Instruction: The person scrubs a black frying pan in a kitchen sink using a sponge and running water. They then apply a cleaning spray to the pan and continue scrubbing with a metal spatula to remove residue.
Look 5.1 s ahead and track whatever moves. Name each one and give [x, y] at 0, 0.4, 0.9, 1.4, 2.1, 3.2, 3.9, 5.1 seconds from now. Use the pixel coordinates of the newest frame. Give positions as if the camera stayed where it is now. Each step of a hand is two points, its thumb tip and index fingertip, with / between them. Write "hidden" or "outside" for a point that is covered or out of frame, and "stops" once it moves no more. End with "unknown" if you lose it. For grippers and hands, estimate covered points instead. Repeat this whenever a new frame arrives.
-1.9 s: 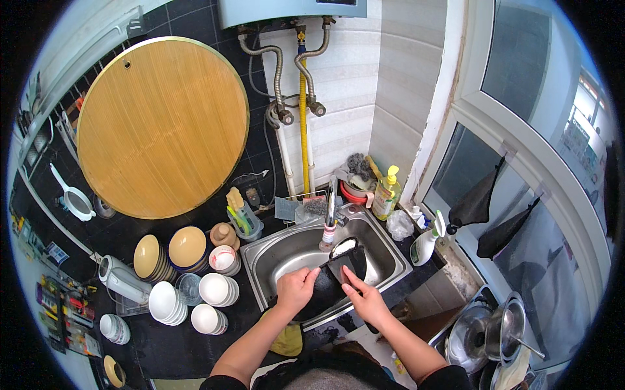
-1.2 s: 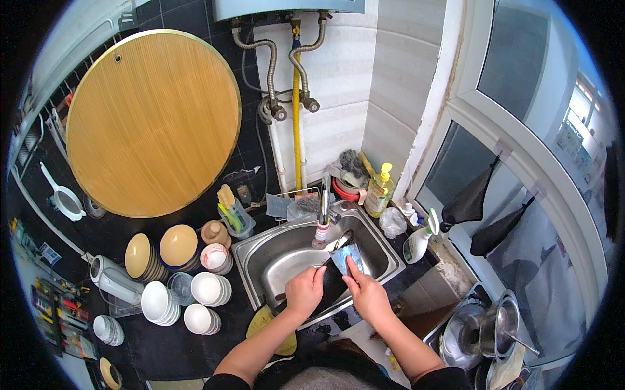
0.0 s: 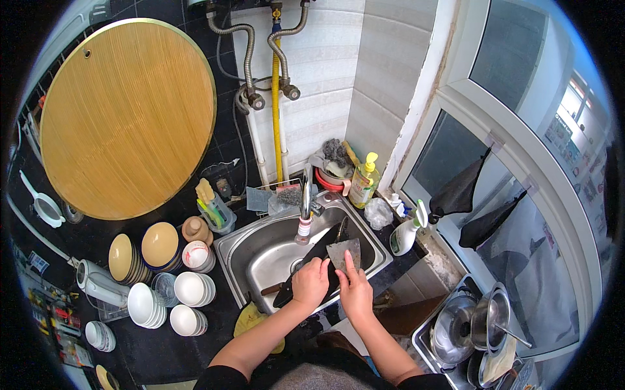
black frying pan with wooden handle: [317, 261] [315, 255] [316, 270] [321, 277] [321, 275] [326, 266] [327, 267] [323, 274]
metal scraper with black and yellow handle: [347, 263] [344, 258] [382, 263] [374, 256] [383, 260] [376, 232] [383, 235] [383, 235]
white spray bottle with green trigger: [405, 233] [405, 233] [405, 233] [405, 233] [405, 233] [405, 233] [405, 235] [388, 309]
left hand: [328, 261]/[319, 271] [327, 258]/[318, 268] [341, 275]/[330, 283] [347, 281]/[337, 287] [348, 290]/[338, 294] [354, 283]/[344, 288] stops
right hand: [338, 273]/[347, 252] [337, 266]/[346, 246] [373, 271]/[385, 251] [366, 265]/[379, 245] [378, 269]/[391, 252] [377, 244]/[385, 230] [402, 224]/[409, 216] [373, 298]/[378, 292]

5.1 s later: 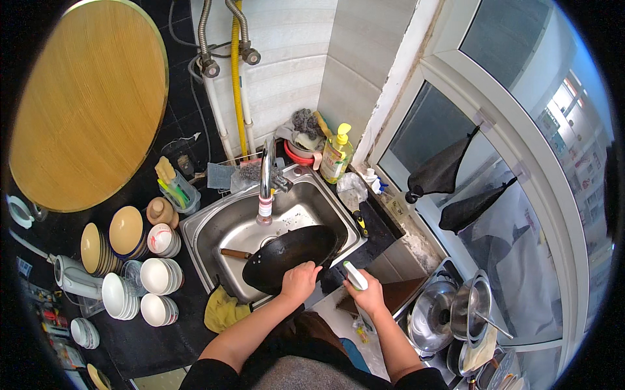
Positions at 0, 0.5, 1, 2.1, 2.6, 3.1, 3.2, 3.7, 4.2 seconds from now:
black frying pan with wooden handle: [290, 256] [288, 256] [288, 256] [289, 255] [295, 249] [300, 242] [301, 242] [312, 236] [314, 235]
white spray bottle with green trigger: [361, 296] [359, 296] [360, 291] [352, 296] [342, 288] [337, 280] [338, 277] [342, 268] [340, 280]
left hand: [321, 268]/[310, 273] [321, 269]/[312, 273] [321, 270]/[312, 275] [322, 271]/[312, 275] [322, 266]/[312, 267] [321, 263]/[315, 258] [321, 261]/[315, 256] [322, 250]/[315, 246] [320, 246]/[317, 240]
right hand: [345, 283]/[351, 277] [341, 278]/[347, 274] [343, 272]/[349, 268] [333, 284]/[340, 279] [330, 284]/[336, 278] [327, 279]/[332, 273] [328, 277]/[333, 270] [332, 264]/[338, 260] [329, 266]/[334, 262]

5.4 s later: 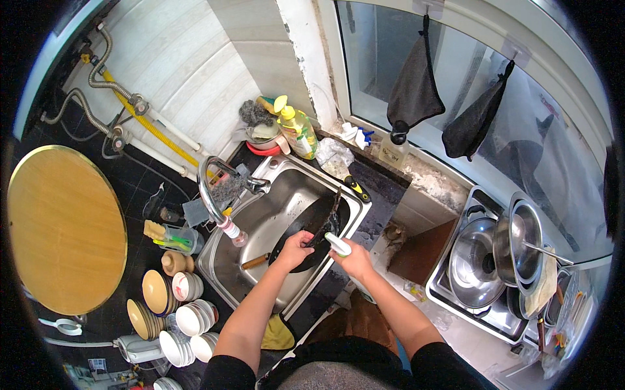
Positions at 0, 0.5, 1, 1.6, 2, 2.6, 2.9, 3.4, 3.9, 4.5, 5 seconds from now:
white spray bottle with green trigger: [348, 261] [333, 267] [321, 276] [320, 282] [315, 284] [319, 284] [336, 269] [340, 269] [343, 262] [344, 261] [357, 271]
left hand: [313, 250]/[312, 238] [304, 258]/[304, 247] [300, 261]/[300, 250] [278, 274]/[279, 265] [275, 280]/[270, 266] [289, 279]/[279, 267] [289, 275]/[286, 273] [298, 267]/[296, 265] [300, 257]/[298, 256] [302, 249]/[300, 252] [305, 242]/[302, 243]
right hand: [330, 253]/[336, 245] [322, 266]/[326, 257] [311, 276]/[314, 269] [311, 284]/[315, 275] [306, 287]/[312, 279] [311, 285]/[316, 277] [325, 269]/[331, 261] [329, 270]/[334, 261] [330, 259]/[339, 250] [331, 259]/[338, 250] [338, 247]/[346, 240]

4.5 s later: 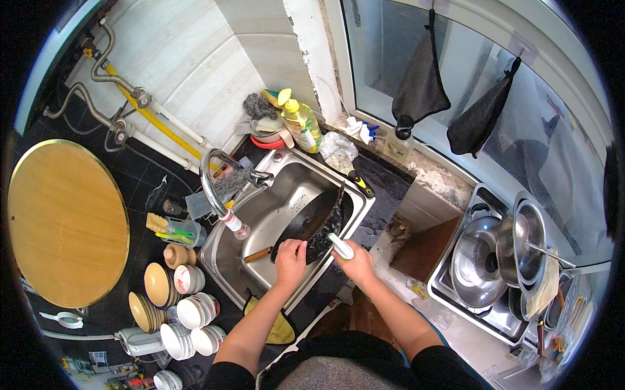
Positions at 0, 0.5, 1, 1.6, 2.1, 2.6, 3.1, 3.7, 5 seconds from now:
white spray bottle with green trigger: [347, 256] [359, 266] [363, 252] [368, 248] [372, 243] [375, 243] [377, 236] [395, 201] [390, 200]
left hand: [304, 243]/[302, 246] [307, 236]/[305, 237] [327, 215]/[324, 215] [333, 217]/[328, 217] [338, 217]/[330, 217] [341, 213]/[335, 208] [339, 215]/[329, 213] [314, 231]/[306, 234] [316, 232]/[312, 236]
right hand: [334, 253]/[340, 245] [341, 242]/[349, 235] [346, 231]/[355, 226] [349, 228]/[359, 220] [348, 216]/[361, 207] [350, 215]/[364, 206] [351, 207]/[361, 203] [358, 194]/[368, 192] [357, 199]/[368, 195]

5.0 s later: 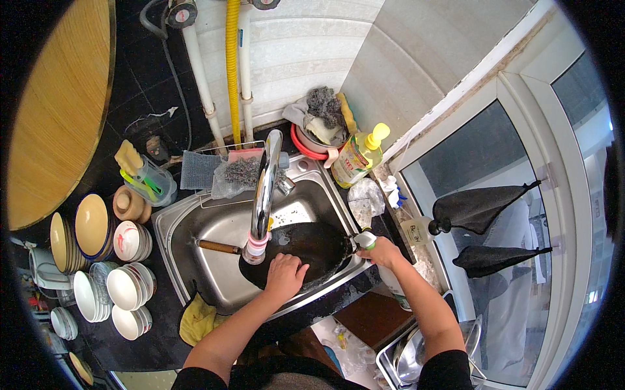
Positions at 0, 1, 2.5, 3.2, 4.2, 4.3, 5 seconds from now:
black frying pan with wooden handle: [294, 253] [297, 254] [301, 254] [305, 256] [309, 262] stops
metal scraper with black and yellow handle: [363, 220] [363, 220] [365, 229] [360, 268] [300, 302] [302, 298] [304, 290]
white spray bottle with green trigger: [387, 272] [391, 287] [404, 235] stops
left hand: [307, 267]/[298, 268] [305, 265]/[297, 268] [299, 266]/[292, 268] [302, 279]/[298, 277] [292, 276]/[290, 273] [295, 274]/[292, 272] [298, 272]/[295, 267]
right hand: [358, 255]/[367, 254] [363, 262]/[371, 264] [366, 257]/[374, 246] [358, 287]/[367, 273] [286, 324]/[303, 311] [289, 322]/[305, 308] [286, 314]/[302, 302]

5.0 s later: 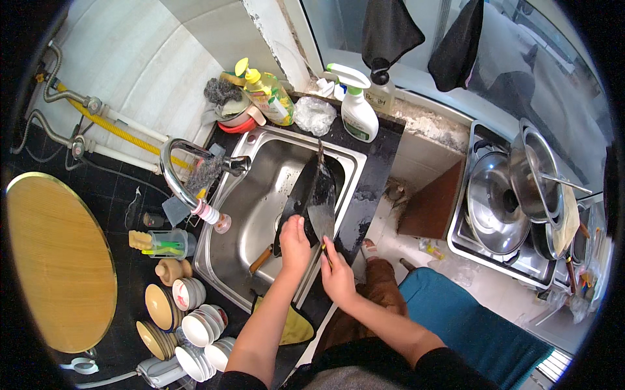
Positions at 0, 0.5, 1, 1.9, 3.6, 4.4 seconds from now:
metal scraper with black and yellow handle: [323, 230] [322, 237] [327, 226] [324, 230] [325, 223] [331, 206]
right hand: [323, 263]/[326, 241] [321, 264]/[324, 242] [328, 252]/[330, 230] [323, 257]/[327, 235] [324, 250]/[327, 227] [336, 229]/[335, 212]

